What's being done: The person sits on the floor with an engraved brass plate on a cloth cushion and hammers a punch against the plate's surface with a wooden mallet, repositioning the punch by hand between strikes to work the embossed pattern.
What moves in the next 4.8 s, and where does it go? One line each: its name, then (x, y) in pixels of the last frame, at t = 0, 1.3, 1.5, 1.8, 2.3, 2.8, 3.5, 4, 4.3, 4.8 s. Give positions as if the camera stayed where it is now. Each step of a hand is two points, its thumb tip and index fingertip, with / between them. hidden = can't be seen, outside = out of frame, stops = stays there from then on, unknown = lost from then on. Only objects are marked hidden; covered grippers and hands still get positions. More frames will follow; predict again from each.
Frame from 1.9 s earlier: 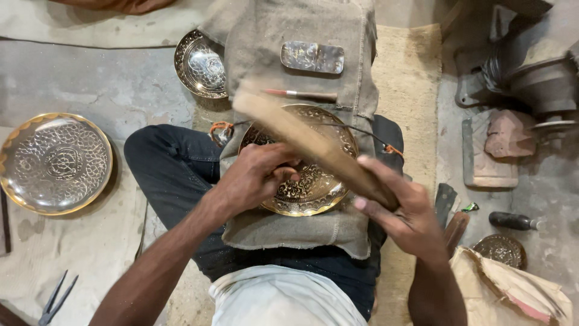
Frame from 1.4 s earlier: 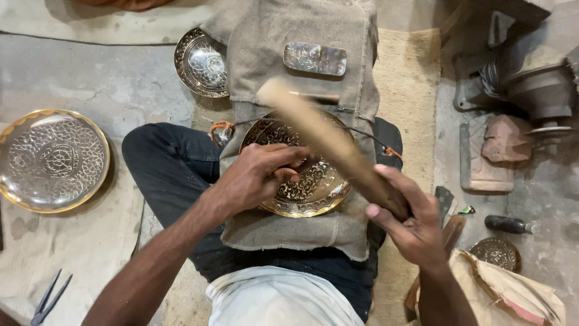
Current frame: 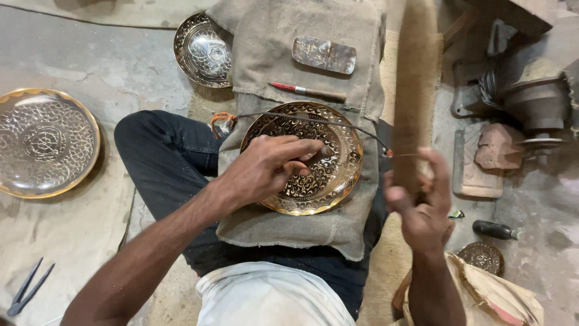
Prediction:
wooden mallet stick: (413, 98) (389, 147) (402, 142) (365, 161) (362, 153) (382, 149) (363, 155) (362, 159) (361, 163) (358, 124)
metal punch: (322, 151) (329, 153) (331, 154) (331, 156) (333, 158) (334, 159) (334, 160) (333, 161) (334, 162) (269, 93)
left hand: (299, 165)/(321, 144) (294, 165)/(327, 146) (296, 162)/(330, 146) (297, 164)/(331, 149) (296, 161)/(333, 148) (311, 169)/(333, 152) (310, 169)/(337, 153) (308, 171)/(337, 153) (308, 171)/(336, 153) (269, 116)/(274, 81)
right hand: (399, 187)/(423, 152) (401, 211)/(417, 179) (392, 214)/(409, 184) (373, 219)/(388, 184) (376, 215)/(395, 184) (387, 216)/(406, 190) (372, 216)/(384, 188) (374, 219)/(394, 189) (366, 225)/(386, 192) (349, 192)/(369, 177)

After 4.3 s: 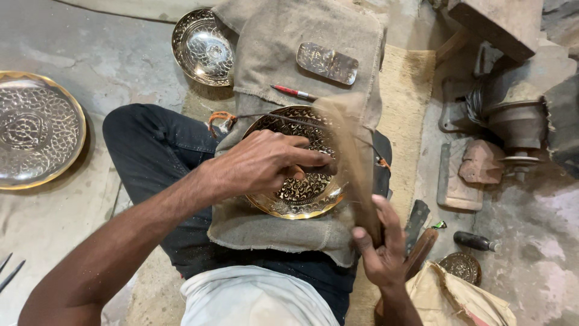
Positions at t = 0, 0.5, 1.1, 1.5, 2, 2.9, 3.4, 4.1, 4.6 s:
wooden mallet stick: (353, 170) (352, 132) (353, 95) (334, 92) (322, 99) (314, 160) (319, 154) (324, 147) (330, 172)
metal punch: (327, 168) (269, 95) (279, 160) (277, 157) (289, 167) (287, 175) (293, 171) (295, 170) (291, 177)
left hand: (301, 175)/(330, 160) (267, 118)/(274, 84) (282, 184)/(286, 152) (276, 178)/(283, 145) (281, 183)/(290, 154) (282, 183)/(291, 171) (285, 185)/(298, 159) (282, 185)/(296, 158) (289, 185)/(296, 171)
right hand: (355, 231)/(375, 200) (340, 198)/(360, 184) (353, 171)/(374, 145) (343, 170)/(361, 143) (357, 170)/(370, 136) (357, 210)/(355, 167) (361, 204)/(360, 167) (370, 208)/(374, 166) (376, 218)/(391, 180)

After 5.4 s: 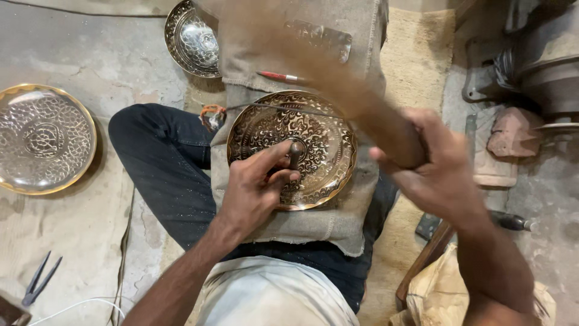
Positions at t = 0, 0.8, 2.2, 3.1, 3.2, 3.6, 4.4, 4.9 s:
wooden mallet stick: (326, 77) (385, 83) (314, 139) (323, 125) (360, 80) (308, 138) (302, 141) (303, 145)
left hand: (285, 172)/(297, 146) (286, 170)/(297, 145) (296, 172)/(302, 154) (284, 171)/(291, 138) (284, 172)/(293, 141) (285, 167)/(294, 159) stops
right hand: (377, 149)/(391, 116) (384, 150)/(404, 120) (381, 189)/(368, 154) (383, 188)/(395, 137) (391, 167)/(405, 115) (366, 183)/(353, 139) (360, 186)/(348, 141) (361, 194)/(355, 147)

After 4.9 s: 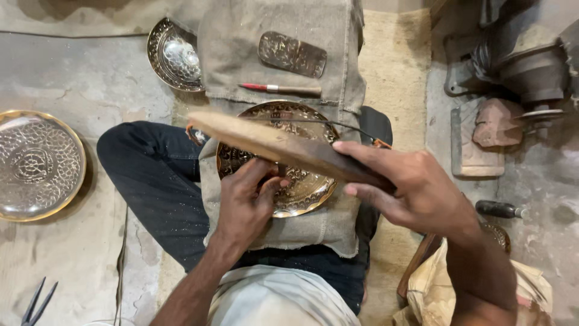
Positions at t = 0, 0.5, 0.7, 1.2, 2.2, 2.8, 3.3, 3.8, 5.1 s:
wooden mallet stick: (291, 151) (301, 148) (302, 149) (314, 126) (314, 144) (349, 104) (344, 112) (357, 122) (362, 121)
metal punch: (281, 169) (284, 168) (286, 169) (293, 159) (292, 161) (298, 155) (302, 155) (306, 156) (310, 156)
left hand: (280, 176)/(284, 167) (281, 178)/(289, 170) (277, 181)/(287, 171) (282, 173)/(293, 147) (274, 171)/(294, 153) (272, 175)/(296, 144) (275, 175)/(299, 145) (274, 175)/(303, 144) (289, 175)/(307, 146)
right hand: (352, 196)/(343, 150) (358, 191)/(351, 154) (362, 198)/(356, 157) (363, 185)/(378, 140) (365, 192)/(364, 155) (370, 194)/(370, 153) (386, 184)/(403, 142) (371, 203)/(379, 161) (380, 202)/(401, 163)

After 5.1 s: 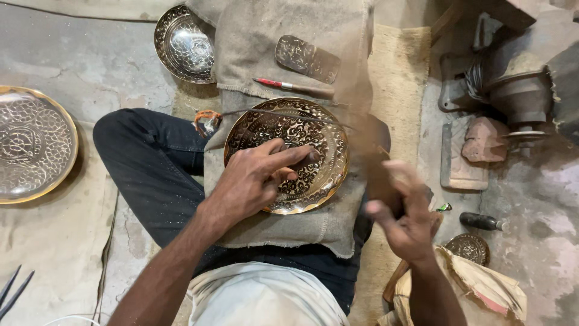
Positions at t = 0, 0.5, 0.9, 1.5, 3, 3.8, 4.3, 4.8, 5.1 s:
wooden mallet stick: (364, 127) (347, 133) (345, 126) (345, 124) (318, 126) (336, 111) (320, 122) (307, 134) (315, 129)
metal punch: (311, 157) (291, 152) (296, 151) (299, 153) (289, 152) (295, 144) (295, 145) (290, 153) (293, 149)
left hand: (288, 174)/(309, 147) (273, 166)/(293, 141) (268, 168)/(295, 139) (266, 172)/(296, 141) (268, 171)/(287, 140) (270, 165)/(291, 137) (266, 168)/(293, 137) (277, 164)/(292, 146) (268, 168)/(290, 142)
right hand: (376, 207)/(398, 170) (369, 199)/(393, 160) (367, 187)/(380, 145) (380, 189)/(397, 151) (361, 189)/(377, 145) (375, 173)/(386, 136) (362, 183)/(371, 144) (355, 194)/(359, 151) (362, 193)/(371, 149)

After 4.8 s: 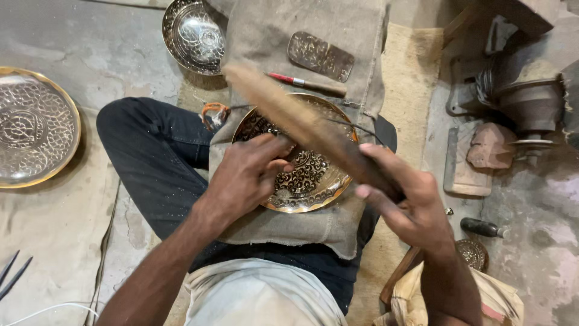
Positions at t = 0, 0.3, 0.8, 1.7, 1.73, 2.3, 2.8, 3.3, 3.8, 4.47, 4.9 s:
wooden mallet stick: (313, 132) (321, 127) (320, 136) (436, 120) (439, 116) (400, 140) (358, 141) (341, 145) (340, 144) (497, 167) (361, 151)
metal punch: (295, 150) (298, 147) (297, 150) (318, 150) (321, 151) (327, 150) (330, 152) (317, 157) (315, 158) (329, 154) (329, 154)
left hand: (281, 160)/(298, 143) (271, 164)/(296, 140) (272, 162)/(296, 141) (300, 164)/(318, 142) (298, 162)/(320, 143) (294, 158)/(323, 142) (293, 155)/(330, 146) (290, 159)/(327, 148) (287, 161)/(329, 150) (290, 158)/(330, 147) (286, 159)/(328, 144)
right hand: (358, 195)/(365, 152) (366, 194)/(377, 150) (360, 201)/(369, 157) (373, 191)/(394, 166) (376, 185)/(394, 168) (380, 161)/(399, 149) (376, 170)/(385, 156) (382, 178)/(381, 167) (380, 179)/(379, 161) (382, 171)/(397, 165) (375, 179)/(379, 169)

